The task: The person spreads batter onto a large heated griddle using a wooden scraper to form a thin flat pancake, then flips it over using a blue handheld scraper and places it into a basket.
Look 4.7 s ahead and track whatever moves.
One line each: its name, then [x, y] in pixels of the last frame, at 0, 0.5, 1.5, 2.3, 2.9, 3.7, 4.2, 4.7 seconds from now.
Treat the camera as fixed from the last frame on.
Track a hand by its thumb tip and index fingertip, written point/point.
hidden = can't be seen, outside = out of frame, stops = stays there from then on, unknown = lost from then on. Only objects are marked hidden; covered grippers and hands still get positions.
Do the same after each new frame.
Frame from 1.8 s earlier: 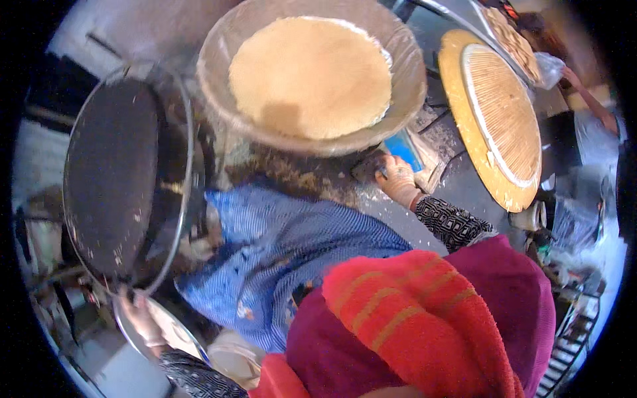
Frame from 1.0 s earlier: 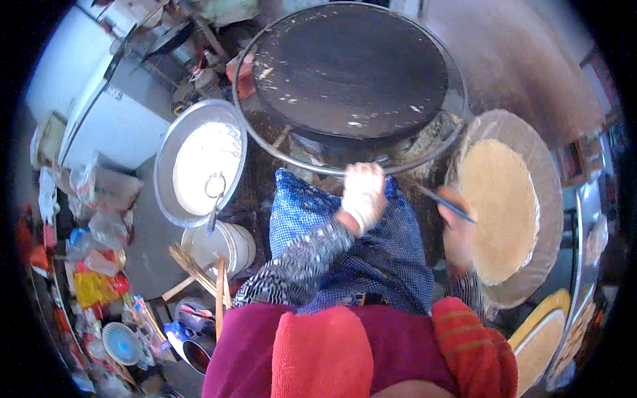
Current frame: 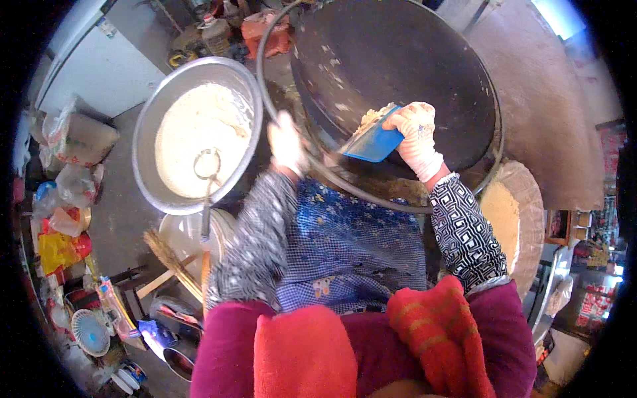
blue handheld scraper: [374, 139] [354, 143] [396, 132] [454, 352] [458, 337] stops
large round black griddle with metal ring: [394, 78] [387, 97] stops
left hand: [286, 113]/[293, 125] [319, 244]/[311, 215] [321, 225]/[309, 201] [309, 211]/[304, 186] [280, 268]/[272, 248] [324, 150]/[332, 151] [322, 155]/[318, 147] [351, 158]/[349, 158]
right hand: [392, 127]/[389, 127] [367, 111]/[363, 111] [348, 130]/[354, 122] [431, 349]/[433, 349] [420, 248]/[419, 245] [397, 238]/[400, 231] [395, 240]/[398, 236] [398, 231]/[401, 226]

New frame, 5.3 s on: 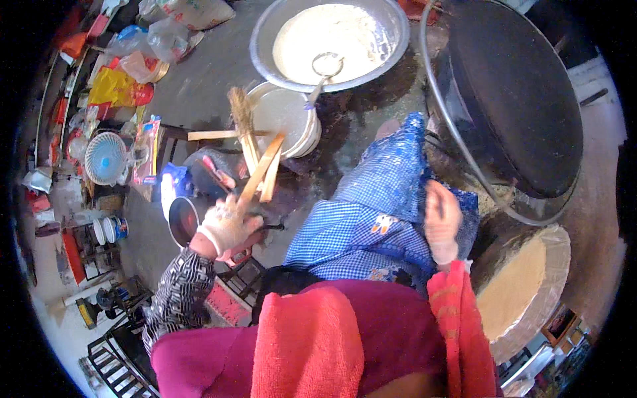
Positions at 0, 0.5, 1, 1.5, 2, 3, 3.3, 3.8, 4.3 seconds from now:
long flat wooden spreader: [271, 177] [309, 155] [354, 131] [430, 69] [430, 76] [440, 56] [514, 126] [562, 158] [564, 166]
curved flat wooden stick: [257, 175] [281, 185] [291, 188] stops
metal ladle with blue handle: [320, 80] [320, 80] [320, 80] [331, 73] [353, 36] [351, 91] [280, 89] [402, 36] [494, 119]
left hand: [261, 217]/[255, 189] [311, 227]/[304, 213] [290, 115]/[305, 128] [330, 88]/[331, 91] [339, 55]/[340, 48] [339, 105]/[346, 102] [267, 99]/[268, 108] [363, 82]/[372, 63] [436, 112]/[466, 112]
right hand: [429, 196]/[430, 186] [337, 177]/[336, 175] [420, 248]/[416, 246] [399, 180]/[397, 187] [394, 181]/[392, 184] [423, 179]/[414, 173] [444, 188]/[443, 186] [515, 186]/[513, 190] [520, 189]/[523, 192]

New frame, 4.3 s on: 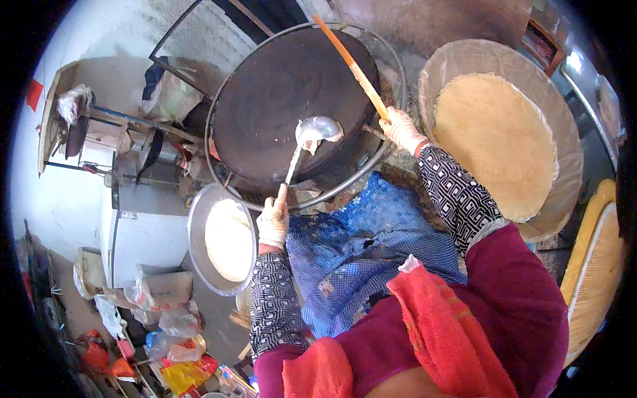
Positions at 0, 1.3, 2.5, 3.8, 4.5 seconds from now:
long flat wooden spreader: [353, 68] [301, 161] [327, 115] [334, 88] [327, 95]
metal ladle with blue handle: [299, 154] [255, 277] stops
left hand: [283, 207]/[284, 185] [280, 243]/[265, 232] [335, 196]/[323, 181] [307, 199]/[292, 189] [312, 202]/[301, 189]
right hand: [380, 120]/[387, 115] [371, 172]/[378, 166] [383, 141]/[392, 135] [387, 113]/[396, 107] [384, 118]/[394, 115]

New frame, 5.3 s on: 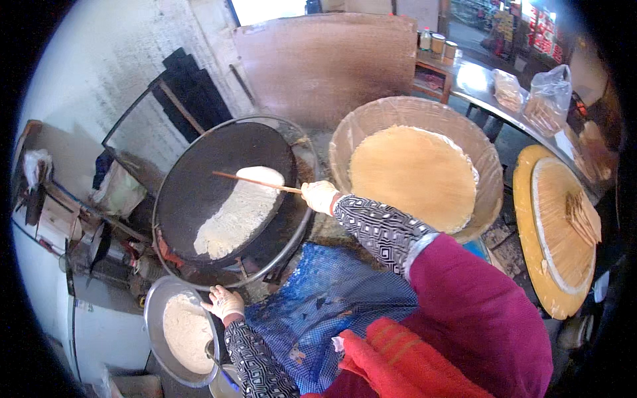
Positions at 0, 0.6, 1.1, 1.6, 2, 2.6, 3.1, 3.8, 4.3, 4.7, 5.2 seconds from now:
large round black griddle with metal ring: [227, 191] [223, 193] [219, 213] [212, 221] [219, 214] [217, 211] [218, 206] [226, 197] [221, 204] [220, 206] [215, 213]
long flat wooden spreader: [261, 183] [254, 177] [260, 166] [246, 192] [255, 186] [257, 182] [249, 198] [257, 198] [245, 200] [258, 193] [253, 200]
left hand: [234, 294]/[218, 288] [270, 283]/[250, 272] [250, 280]/[243, 275] [258, 278]/[250, 272] [259, 286]/[240, 280] [242, 290]/[222, 286] [267, 283]/[253, 274] [246, 292]/[229, 288] [293, 274]/[274, 265] [283, 278]/[259, 273] [258, 290]/[245, 283]
right hand: [304, 198]/[307, 195] [297, 192]/[302, 189] [308, 176]/[311, 168] [292, 196]/[298, 190] [303, 195]/[309, 189] [303, 192]/[309, 185] [304, 198]/[310, 194] [306, 202]/[311, 198] [301, 200]/[305, 198] [306, 203]/[311, 200] [307, 196]/[312, 192]

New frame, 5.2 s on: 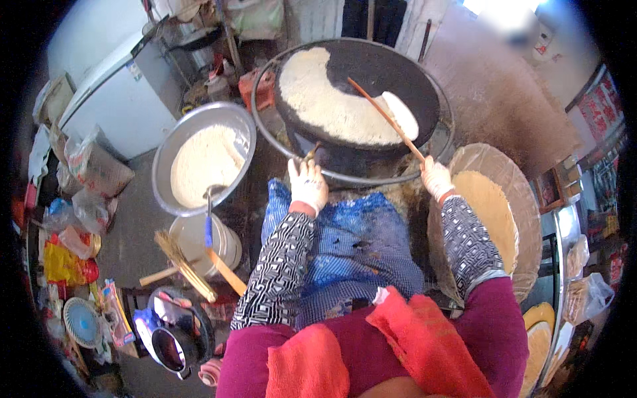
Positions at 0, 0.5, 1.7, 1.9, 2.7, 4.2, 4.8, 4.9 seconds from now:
long flat wooden spreader: [388, 119] [401, 110] [409, 117] [383, 127] [409, 116] [412, 114] [407, 118] [402, 114]
left hand: [322, 179]/[317, 164] [349, 195]/[340, 174] [311, 174]/[299, 161] [351, 187]/[340, 173] [325, 179]/[318, 163] [321, 176]/[314, 159] [356, 187]/[353, 170] [343, 187]/[341, 170]

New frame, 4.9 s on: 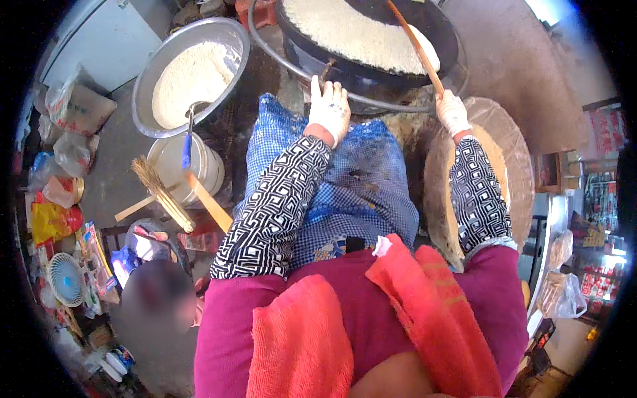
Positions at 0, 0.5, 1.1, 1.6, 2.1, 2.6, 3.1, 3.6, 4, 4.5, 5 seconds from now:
large round black griddle with metal ring: [366, 20] [372, 21] [378, 15] [374, 18] [370, 15] [382, 14] [380, 16] [380, 14] [378, 24] [383, 24] [387, 23]
long flat wooden spreader: [416, 45] [428, 48] [422, 45] [390, 55] [414, 42] [417, 53] [402, 44] [419, 50] [428, 64] [426, 57] [427, 49]
left hand: [342, 106]/[341, 88] [327, 97]/[323, 80] [360, 116]/[353, 92] [330, 104]/[326, 84] [304, 87]/[297, 73] [324, 107]/[321, 86] [303, 103]/[295, 79] [337, 109]/[331, 86] [324, 107]/[318, 82] unknown
right hand: [436, 94]/[443, 97] [446, 95]/[453, 98] [442, 96]/[447, 99] [426, 111]/[431, 113] [433, 93]/[439, 97] [438, 107]/[442, 110] [430, 102]/[432, 107] [442, 103]/[447, 107] [438, 99]/[442, 101] [444, 105]/[447, 107] [434, 104]/[436, 107]

